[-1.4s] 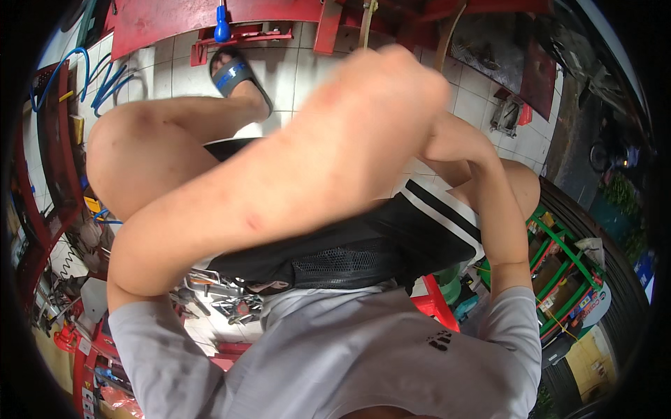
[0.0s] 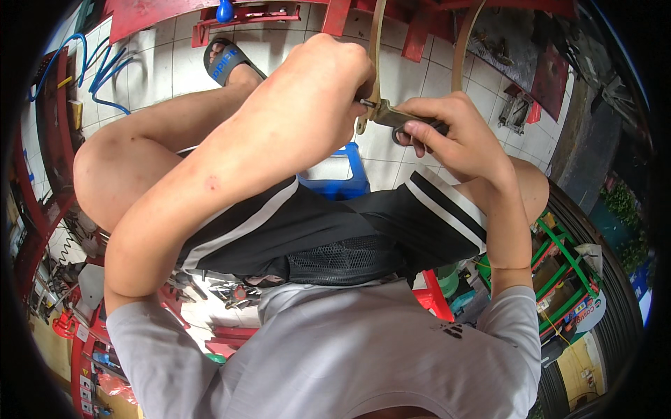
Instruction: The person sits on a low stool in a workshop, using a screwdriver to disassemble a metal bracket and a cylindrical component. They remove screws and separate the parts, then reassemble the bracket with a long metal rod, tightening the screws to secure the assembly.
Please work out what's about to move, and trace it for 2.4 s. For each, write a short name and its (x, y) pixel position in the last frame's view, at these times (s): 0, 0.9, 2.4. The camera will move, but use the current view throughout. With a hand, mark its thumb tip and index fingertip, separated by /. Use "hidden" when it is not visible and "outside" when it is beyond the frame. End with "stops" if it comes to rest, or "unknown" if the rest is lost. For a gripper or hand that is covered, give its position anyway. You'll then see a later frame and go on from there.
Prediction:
left hand: (356, 104)/(358, 93) (358, 102)/(360, 95) (339, 104)/(355, 97)
right hand: (410, 127)/(394, 121) (406, 126)/(392, 121) (485, 52)/(484, 51)

